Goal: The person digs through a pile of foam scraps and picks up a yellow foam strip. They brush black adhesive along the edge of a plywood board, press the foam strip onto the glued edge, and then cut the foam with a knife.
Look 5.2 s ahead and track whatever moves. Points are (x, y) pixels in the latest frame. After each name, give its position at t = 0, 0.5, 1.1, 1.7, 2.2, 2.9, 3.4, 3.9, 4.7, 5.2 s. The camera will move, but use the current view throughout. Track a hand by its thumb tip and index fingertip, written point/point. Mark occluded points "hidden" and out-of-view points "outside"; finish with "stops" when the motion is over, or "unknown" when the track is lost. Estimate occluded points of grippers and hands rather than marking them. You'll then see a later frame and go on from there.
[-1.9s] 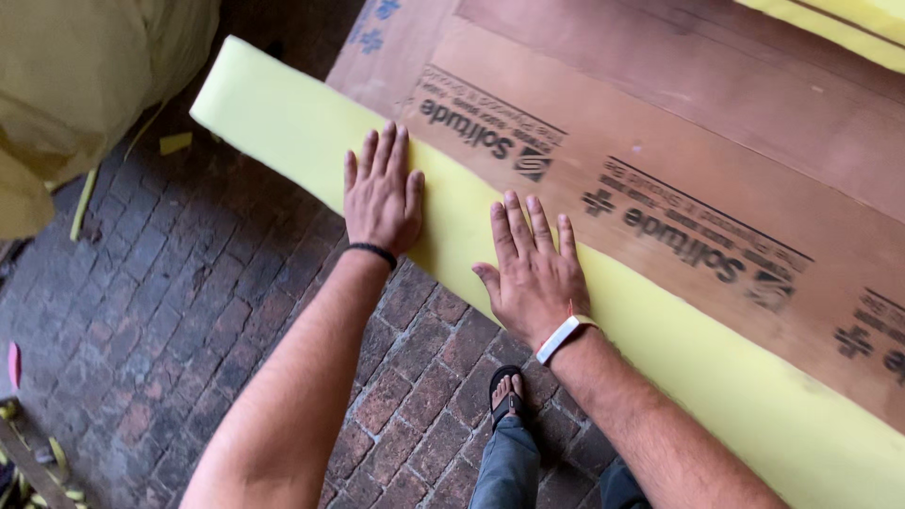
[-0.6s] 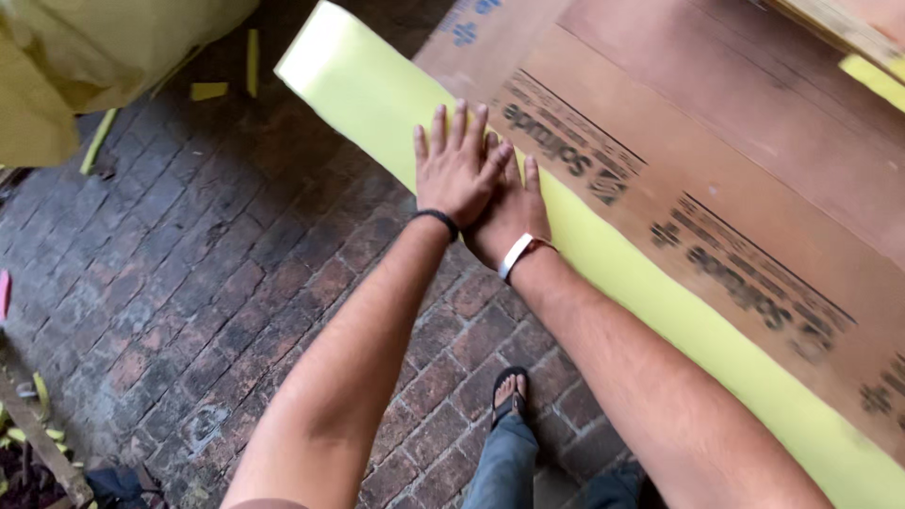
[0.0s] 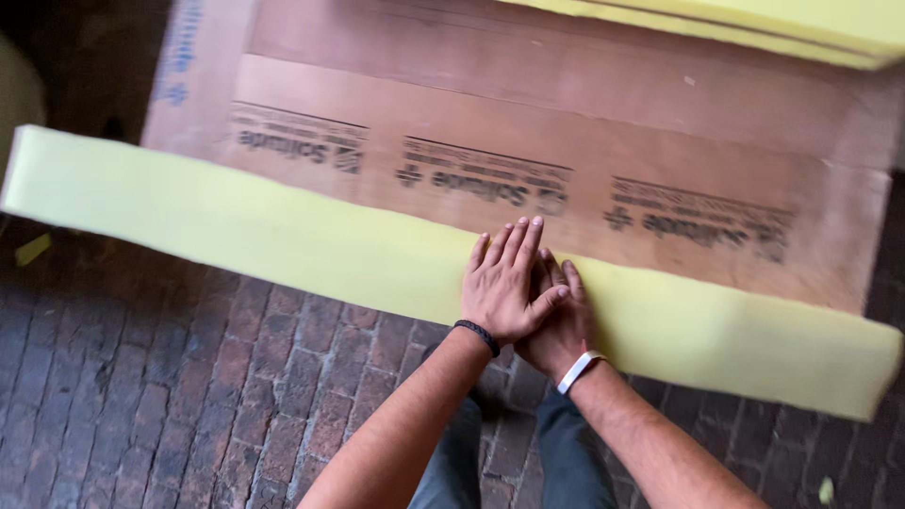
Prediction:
long yellow foam strip: (438, 269) (440, 272) (481, 282) (554, 295) (436, 269) (293, 232) (290, 215) (304, 211) hidden hidden
left hand: (565, 288)/(530, 218) (698, 374)/(711, 299) (712, 382)/(746, 322) (523, 284)/(521, 231) (347, 224)/(320, 181) (198, 142)/(123, 127) (205, 148)/(131, 139) (291, 338)/(269, 320) outside outside
right hand: (508, 311)/(514, 259) (746, 320)/(774, 289) (803, 300)/(746, 310) (624, 307)/(651, 266) (481, 281)/(496, 226) (301, 217)/(306, 153) (319, 235)/(319, 174) (339, 222)/(339, 164) outside outside

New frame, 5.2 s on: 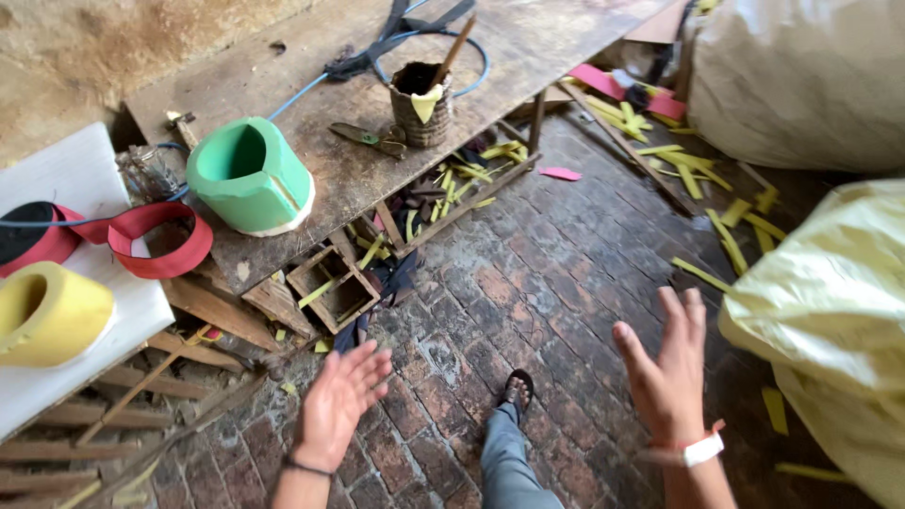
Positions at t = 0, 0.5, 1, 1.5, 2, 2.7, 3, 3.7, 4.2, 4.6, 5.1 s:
long metal knife blade: hidden hidden (420, 106) (425, 122) (429, 121) (459, 260) (663, 500) outside outside outside outside
left hand: (334, 351)/(374, 344) (399, 217)/(427, 227) (386, 169)/(418, 191) (352, 253)/(389, 252) (464, 313)/(474, 304) (667, 452)/(649, 437) (780, 473)/(755, 467) outside outside outside outside
right hand: (616, 334)/(664, 297) (564, 202)/(589, 168) (548, 152)/(561, 132) (447, 156)/(449, 146) (460, 150)/(452, 152) (539, 269)/(522, 271) (584, 392)/(583, 403) outside outside outside outside

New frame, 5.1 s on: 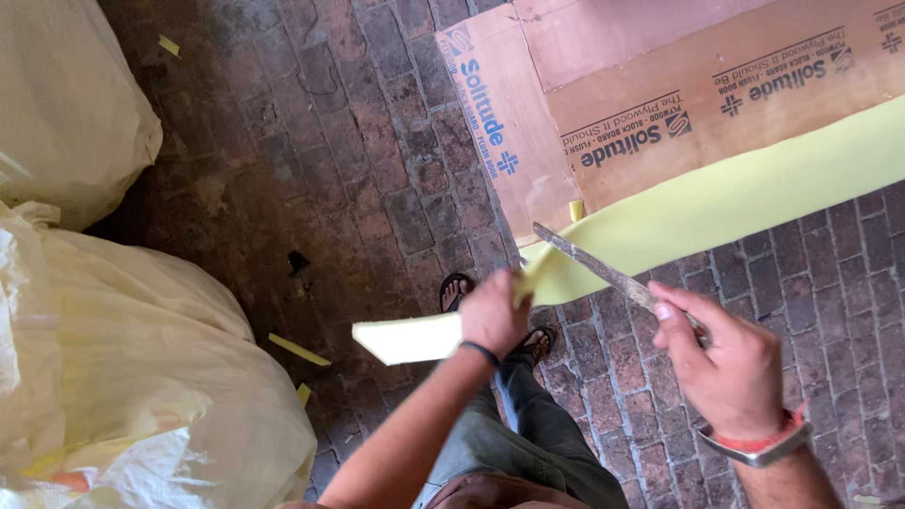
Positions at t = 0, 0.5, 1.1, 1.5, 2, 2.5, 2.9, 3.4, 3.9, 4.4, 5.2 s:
long yellow foam strip: (778, 181) (782, 183) (758, 190) (776, 179) (815, 144) stops
long metal knife blade: (611, 274) (549, 253) (569, 272) (562, 287) (552, 300) (595, 292) (803, 273) (849, 299) outside outside (857, 172)
short yellow foam piece: hidden hidden hidden hidden (421, 300) (342, 258) (389, 224) (389, 224) hidden hidden hidden
left hand: (529, 295)/(518, 281) (512, 259)/(494, 266) (505, 257)/(487, 265) (496, 257)/(475, 262) (478, 254)/(458, 258) (433, 248)/(421, 224) (538, 257)/(541, 218) (626, 246)/(628, 206) (730, 205)/(715, 169) (869, 192)/(862, 164) (895, 88)/(894, 59)
right hand: (660, 311)/(657, 287) (561, 258)/(560, 251) (577, 276)/(575, 272) (573, 295)/(570, 291) (566, 318)/(563, 317) (656, 357)/(655, 333) (721, 345)/(711, 332) (796, 364)/(776, 348) (857, 330)/(852, 316) (888, 297)/(880, 284) (835, 202)/(833, 197)

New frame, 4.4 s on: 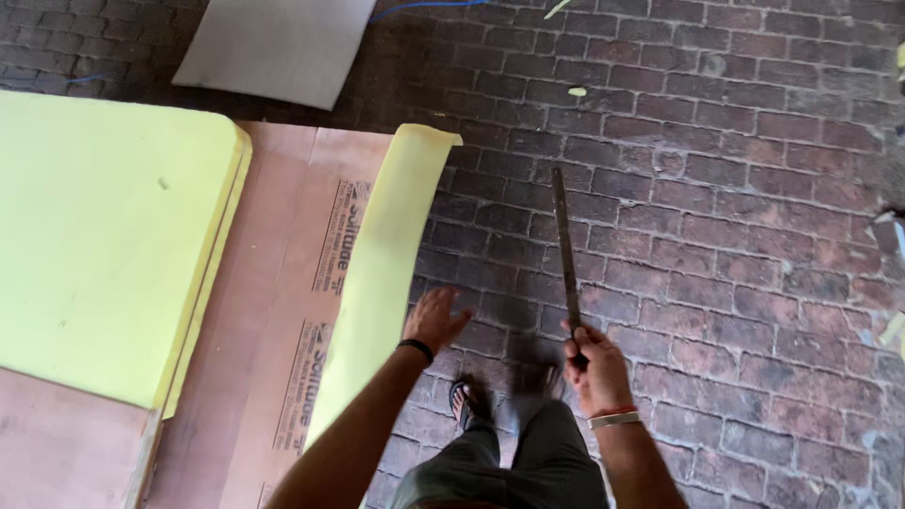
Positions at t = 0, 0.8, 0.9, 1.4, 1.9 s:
long metal knife blade: (567, 257) (490, 239) (479, 251) (428, 249) (402, 217)
left hand: (474, 306)/(457, 283) (429, 204)/(413, 186) (428, 200)/(414, 186) (419, 152)/(412, 148) (404, 126)/(397, 128)
right hand: (581, 330)/(567, 327) (498, 282)/(491, 285) (481, 292)/(473, 293) (424, 289)/(419, 279) (394, 260)/(394, 245)

